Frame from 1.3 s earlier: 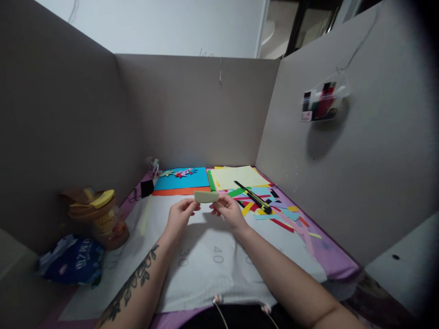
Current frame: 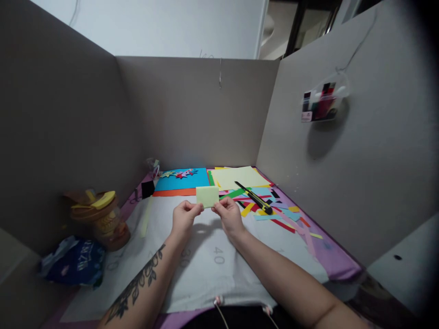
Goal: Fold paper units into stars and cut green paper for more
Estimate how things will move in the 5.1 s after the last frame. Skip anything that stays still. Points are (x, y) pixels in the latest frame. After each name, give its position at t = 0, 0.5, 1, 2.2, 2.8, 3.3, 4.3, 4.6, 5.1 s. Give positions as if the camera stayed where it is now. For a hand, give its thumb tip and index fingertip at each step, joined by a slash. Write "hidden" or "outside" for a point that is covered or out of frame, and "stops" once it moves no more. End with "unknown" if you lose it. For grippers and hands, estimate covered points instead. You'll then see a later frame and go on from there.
small pale green folded paper: (207, 196) (207, 201) (206, 214) (210, 211) (208, 216) (208, 207) (206, 212) (206, 215) (204, 215)
left hand: (202, 204)/(194, 211) (204, 208)/(196, 201) (202, 215)/(202, 213) (204, 217)/(204, 216) (203, 209)/(204, 212) (203, 206)/(201, 208) (201, 209)/(201, 203) (202, 208)/(202, 202) (203, 210)/(204, 201)
right hand: (215, 202)/(221, 207) (213, 207)/(221, 198) (212, 216)/(213, 215) (214, 205)/(215, 206) (211, 211)/(210, 213) (214, 206)/(216, 209) (215, 206)/(214, 206) (211, 210)/(211, 209) (209, 209)/(211, 210)

